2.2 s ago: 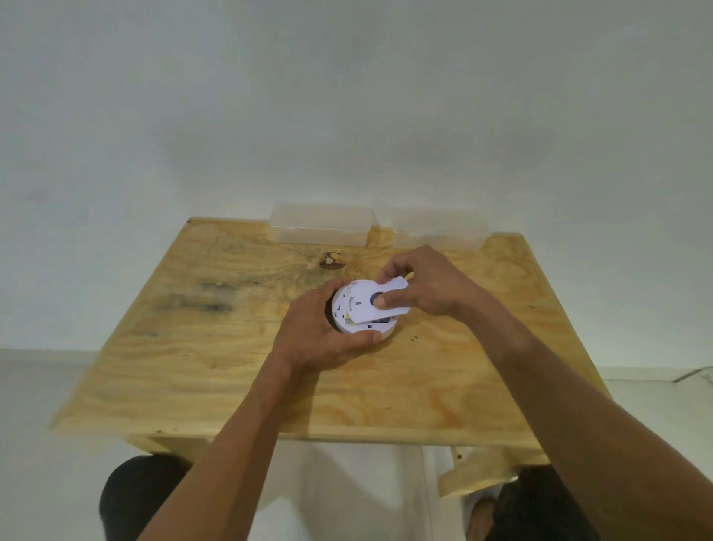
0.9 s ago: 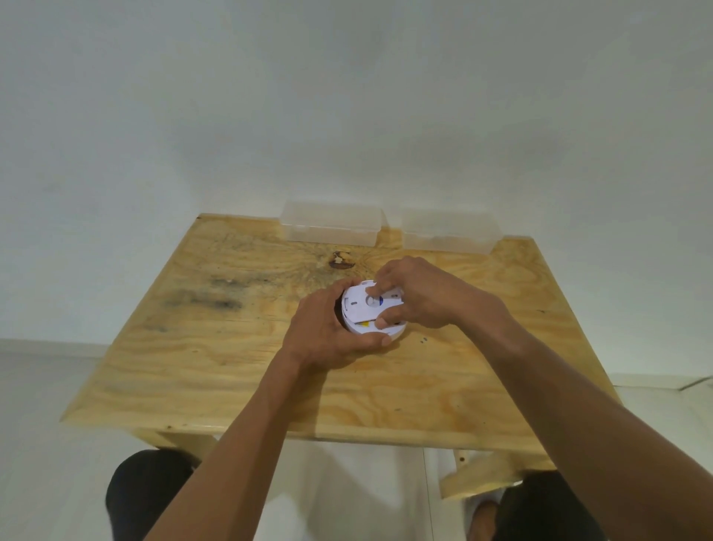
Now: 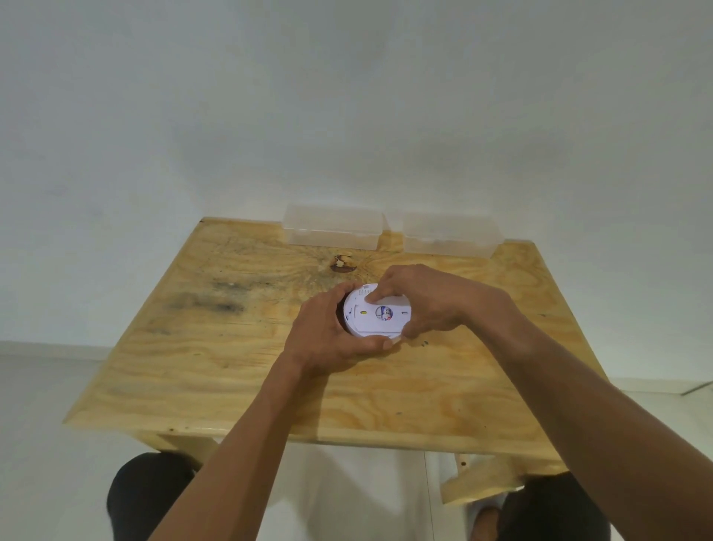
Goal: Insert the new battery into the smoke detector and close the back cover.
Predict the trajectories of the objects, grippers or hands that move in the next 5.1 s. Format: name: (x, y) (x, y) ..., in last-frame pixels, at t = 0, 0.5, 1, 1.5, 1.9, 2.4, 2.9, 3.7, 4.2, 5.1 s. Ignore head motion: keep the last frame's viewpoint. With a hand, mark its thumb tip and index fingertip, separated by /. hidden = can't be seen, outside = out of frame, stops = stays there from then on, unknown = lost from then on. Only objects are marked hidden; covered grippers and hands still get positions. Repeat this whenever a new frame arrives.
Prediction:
right hand: (402, 337)/(369, 294) (397, 321)/(361, 296) (388, 326)/(375, 287) (384, 327)/(377, 289) (373, 318)/(375, 296) stops

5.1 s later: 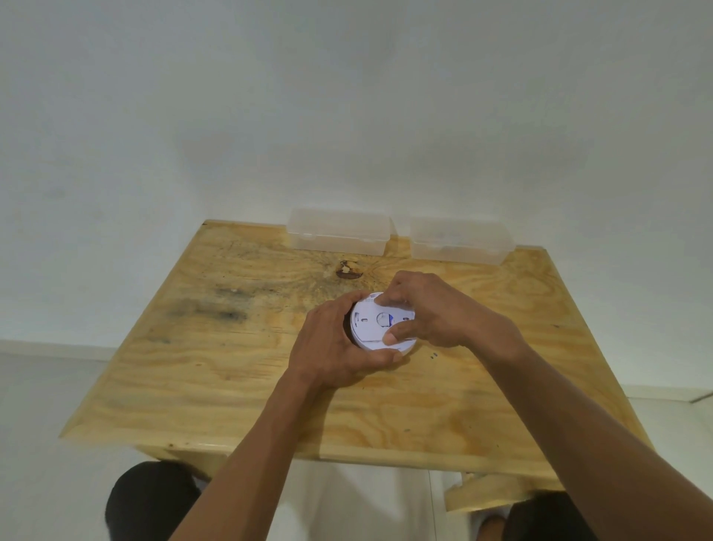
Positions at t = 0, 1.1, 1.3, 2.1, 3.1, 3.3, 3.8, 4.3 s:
round white smoke detector: (381, 323) (382, 323) (382, 324) (382, 324) (385, 326) (391, 315) (405, 284) (408, 274)
left hand: (403, 351)/(384, 297) (404, 347)/(385, 302) (403, 349)/(383, 303) (405, 351)/(395, 299) (385, 345)/(381, 310) (373, 305)/(380, 295) (377, 291)/(380, 274) (379, 276)/(382, 261)
right hand: (381, 335)/(375, 296) (381, 334)/(362, 313) (382, 333)/(362, 313) (377, 330)/(383, 297) (390, 359)/(391, 312) (401, 318)/(401, 300) (438, 284)/(425, 272) (443, 274)/(429, 269)

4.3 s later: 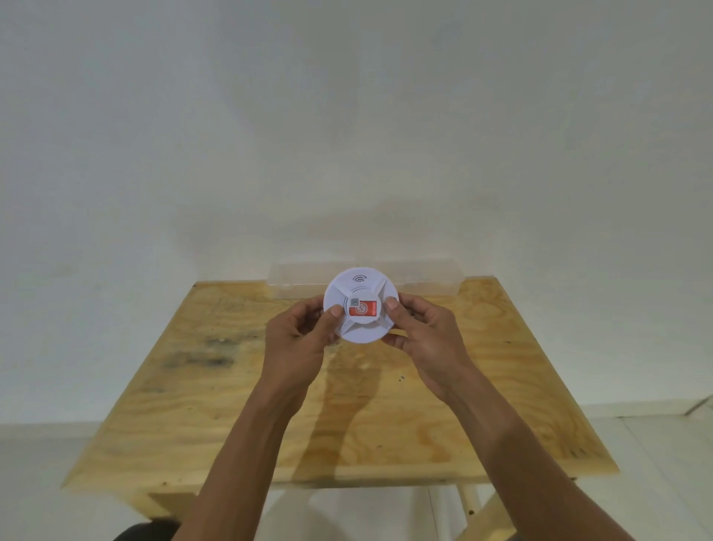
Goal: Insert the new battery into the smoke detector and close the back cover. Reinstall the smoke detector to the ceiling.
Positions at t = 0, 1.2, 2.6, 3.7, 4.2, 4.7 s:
round white smoke detector: (361, 305) (367, 301) (370, 300) (366, 299) (366, 296) (363, 287)
left hand: (337, 309)/(339, 297) (342, 304)/(345, 291) (345, 305)/(346, 293) (340, 304)/(342, 291) (342, 300)/(344, 289) (342, 288)/(343, 279)
right hand: (388, 302)/(379, 300) (394, 298)/(384, 297) (394, 307)/(390, 290) (389, 307)/(387, 290) (389, 303)/(387, 287) (382, 293)/(386, 268)

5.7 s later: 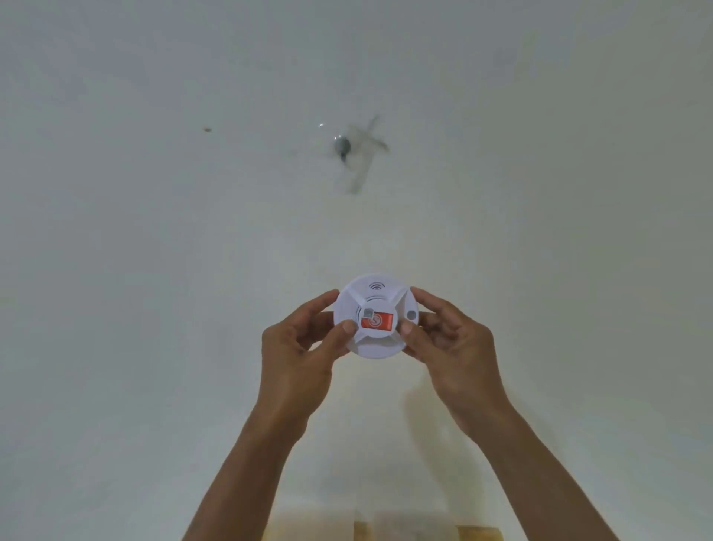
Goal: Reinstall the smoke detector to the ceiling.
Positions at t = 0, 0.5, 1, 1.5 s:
round white smoke detector: (377, 316) (341, 176) (341, 151) (343, 157)
left hand: (352, 325)/(343, 294) (316, 183)/(304, 154) (320, 158)/(307, 138) (324, 160)/(311, 140)
right hand: (403, 325)/(409, 291) (365, 181)/(378, 155) (360, 152)/(372, 132) (363, 154)/(369, 130)

